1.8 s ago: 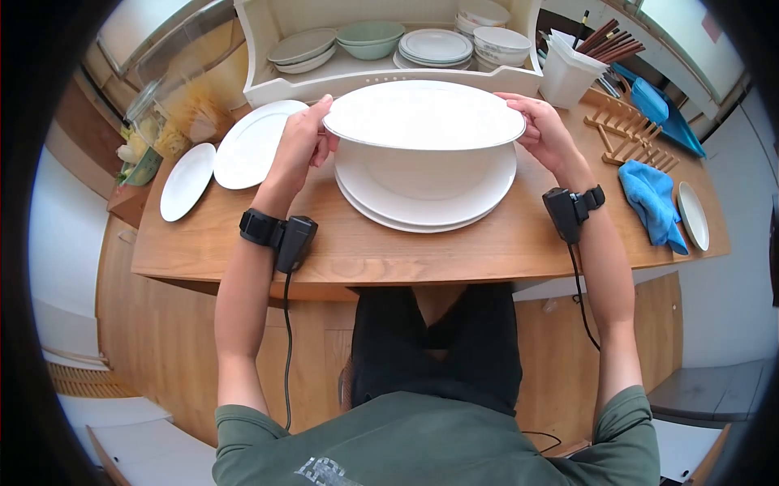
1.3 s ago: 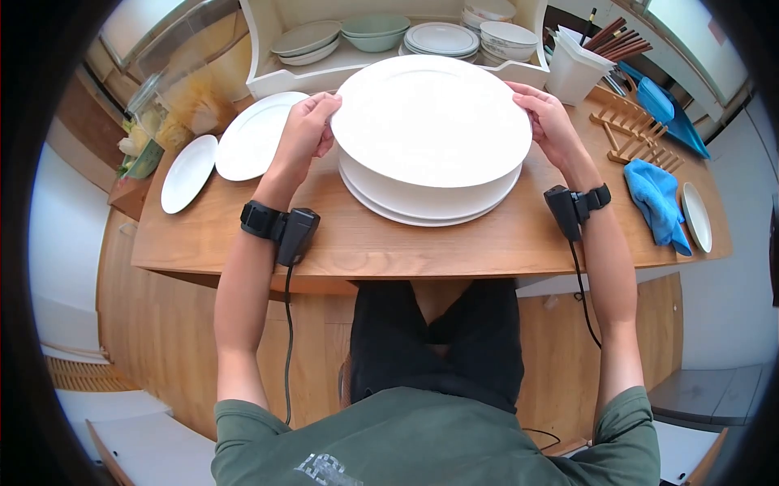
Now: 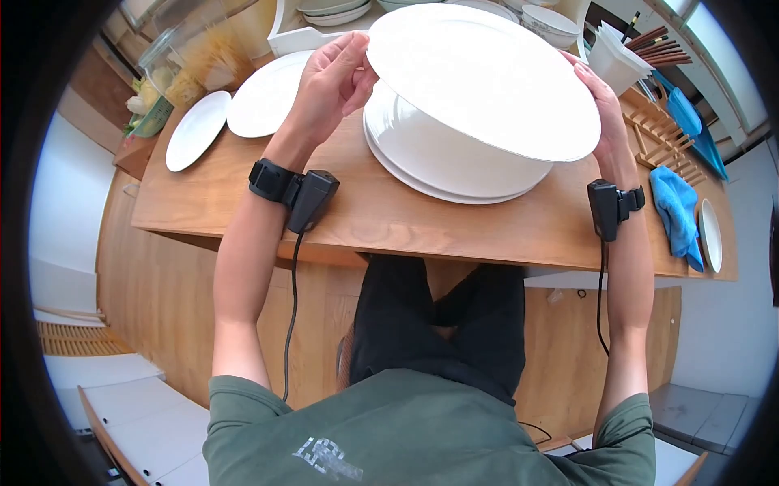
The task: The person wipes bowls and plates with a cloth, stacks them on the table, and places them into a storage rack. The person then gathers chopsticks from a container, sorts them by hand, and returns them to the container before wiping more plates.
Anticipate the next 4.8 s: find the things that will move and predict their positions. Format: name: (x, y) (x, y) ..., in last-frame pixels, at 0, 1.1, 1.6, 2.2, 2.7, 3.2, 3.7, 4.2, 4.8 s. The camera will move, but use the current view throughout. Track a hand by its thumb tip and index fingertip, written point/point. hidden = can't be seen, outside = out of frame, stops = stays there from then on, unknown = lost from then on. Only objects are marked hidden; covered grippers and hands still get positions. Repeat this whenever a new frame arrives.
smaller white rimmed plate: (483, 81) (463, 115) (461, 117) stops
left hand: (355, 32)/(369, 65) (377, 77)/(368, 100) (370, 77)/(361, 97) (359, 50)/(359, 92) (364, 51)/(364, 91) (368, 64)/(370, 81) (379, 75)/(377, 81) (386, 84)/(379, 79) (382, 81)/(376, 76)
right hand: (577, 66)/(555, 55) (545, 91)/(544, 85) unknown

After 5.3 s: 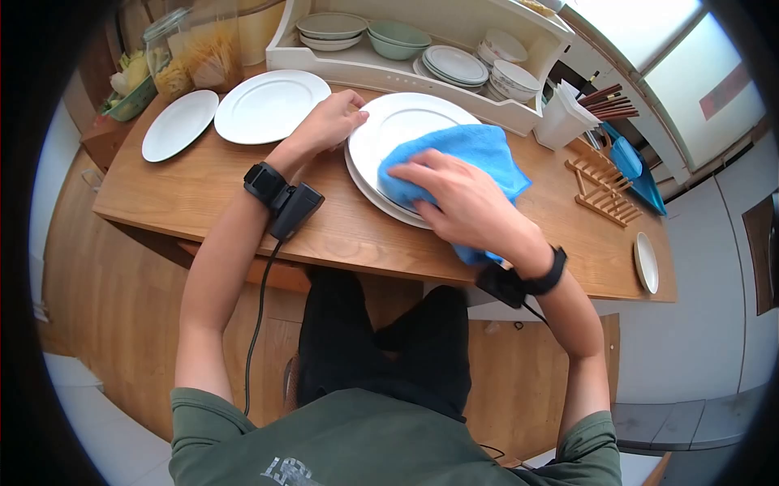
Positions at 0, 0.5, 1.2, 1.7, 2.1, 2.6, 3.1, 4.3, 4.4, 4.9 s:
smaller white rimmed plate: (417, 140) (421, 152) (411, 151) (401, 176) (414, 155) (426, 155) (413, 142) (427, 153) stops
blue cloth: (465, 164) (456, 132) (458, 161) (424, 128) (433, 127) (482, 142) (466, 160) (559, 181) (559, 182) (564, 195)
left hand: (368, 113)/(362, 109) (367, 111)/(363, 110) (365, 113)/(362, 112) (353, 102)/(358, 112) (376, 116)/(364, 110) (373, 115)/(361, 115) (367, 109)/(361, 114) (359, 105)/(361, 115) (357, 105)/(360, 115) (367, 101)/(372, 106)
right hand: (423, 200)/(397, 172) (434, 117)/(421, 95) (454, 190)/(427, 163) (382, 142)/(358, 123) (409, 108)/(397, 89) (480, 138)/(464, 116) (441, 196)/(403, 179) (544, 187)/(536, 166) (546, 185)/(540, 165) (479, 141)/(483, 149)

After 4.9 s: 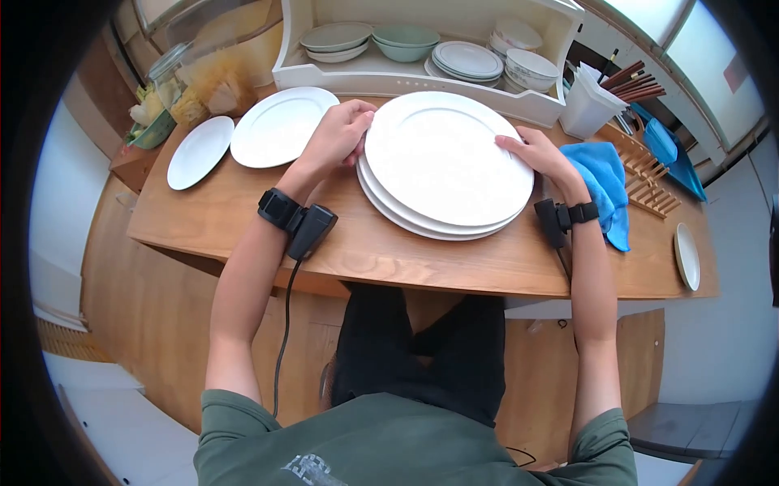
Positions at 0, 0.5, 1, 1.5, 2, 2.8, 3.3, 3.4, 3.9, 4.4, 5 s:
smaller white rimmed plate: (448, 158) (453, 156) (467, 148) (477, 149) (532, 123) (725, 149) (713, 162) (707, 165) (690, 171) (684, 175) (686, 178)
left hand: (371, 113)/(379, 116) (379, 117)/(381, 111) (389, 124)/(391, 106) (394, 132)/(400, 122) (382, 117)/(393, 117) stops
right hand: (497, 139)/(505, 146) (503, 138)/(515, 143) (517, 128)/(523, 130) (528, 122)/(526, 120) (592, 114)/(590, 109) (758, 170)/(766, 177) (738, 163)/(746, 165) (731, 164)/(739, 164) (715, 167)/(723, 167) (710, 171)/(718, 173) (710, 187)/(716, 181)

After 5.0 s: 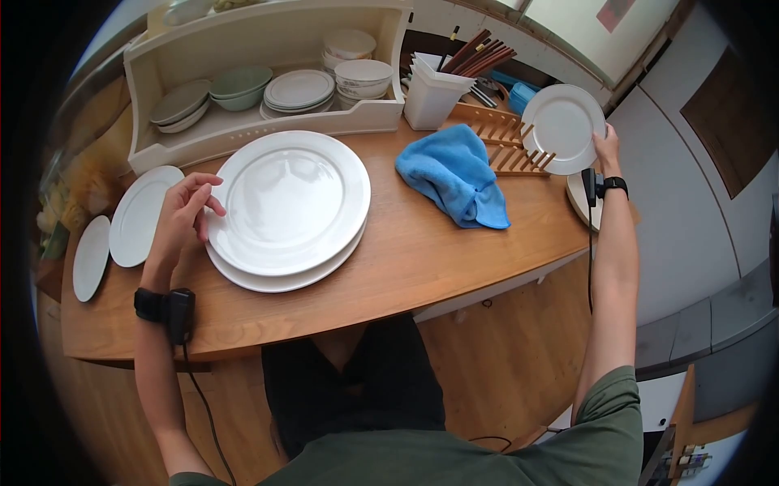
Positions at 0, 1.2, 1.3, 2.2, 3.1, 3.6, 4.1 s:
large white rimmed plate: (287, 203) (287, 203) (287, 203) (287, 203) (291, 208) (325, 202) (418, 149)
left hand: (206, 184)/(219, 184) (200, 177)/(219, 185) (201, 176)/(220, 185) (207, 183)/(221, 189) (211, 189)/(217, 194) (219, 196)/(223, 196) (219, 196)/(224, 196)
right hand: (593, 129)/(599, 120) (482, 124)/(497, 121) (487, 135)/(503, 134) (471, 148)/(495, 136) (344, 198)/(368, 198) (386, 173)/(399, 159) (496, 130)/(509, 114)

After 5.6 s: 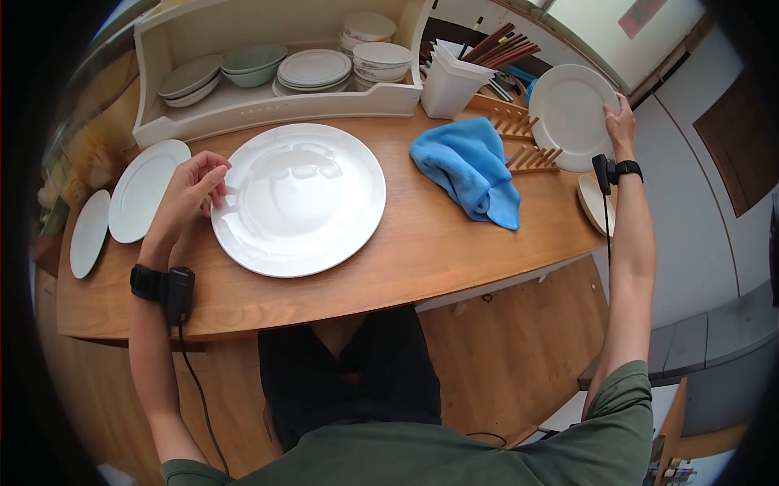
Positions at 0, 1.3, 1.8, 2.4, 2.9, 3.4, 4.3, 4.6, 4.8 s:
large smooth white plate: (298, 199) (298, 199) (294, 195) (272, 218) (295, 197) (272, 167) (301, 200) stops
blue cloth: (466, 169) (466, 169) (409, 189) (303, 172) (372, 167) (303, 207) (403, 154) (417, 149) (422, 147)
left hand: (225, 166)/(228, 170) (206, 145)/(216, 173) (213, 165)/(214, 177) (215, 177)/(223, 180) (216, 180)/(224, 184) (219, 181)/(227, 185) (220, 178)/(226, 185) (234, 179)/(225, 197) (239, 186)/(229, 191)
right hand: (606, 102)/(614, 90) (508, 121)/(502, 109) (403, 197)/(379, 153) (244, 189)/(221, 174) (342, 152)/(323, 131) (274, 256)/(236, 238) (385, 136)/(376, 118) (407, 141)/(397, 125) (407, 133)/(399, 109)

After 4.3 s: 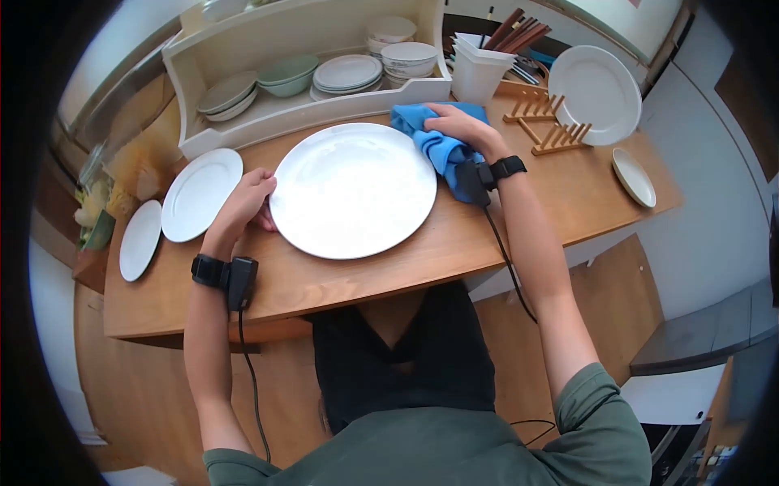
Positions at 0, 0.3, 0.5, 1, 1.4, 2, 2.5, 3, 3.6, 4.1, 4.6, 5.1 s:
large smooth white plate: (353, 191) (352, 190) (350, 189) (354, 175) (360, 130) (410, 88) (619, 58) (594, 82) (581, 91) (585, 92) (594, 95) (594, 95)
blue cloth: (443, 141) (455, 136) (457, 133) (460, 140) (460, 140) (460, 140) (460, 140) (460, 140) (460, 140) (460, 140) (460, 140) (433, 146)
left hand: (274, 176)/(280, 183) (288, 175)/(280, 193) (293, 181)/(283, 187) (287, 155)/(278, 150) (278, 116)/(273, 112) (320, 115)/(332, 112) (350, 146)/(360, 155) (352, 153)/(359, 158) (353, 154)/(360, 159) (352, 155)/(359, 159) (339, 150)/(347, 155) (178, 170)/(191, 189)
right hand: (425, 126)/(413, 111) (445, 128)/(433, 116) (444, 122)/(433, 101) (445, 90)/(437, 86) (440, 78)/(423, 91) (474, 72)/(471, 63) (672, 77)/(678, 75) (631, 70)/(637, 63) (615, 77)/(622, 68) (625, 83)/(631, 68) (463, 107)/(466, 96) (412, 133)/(410, 121)

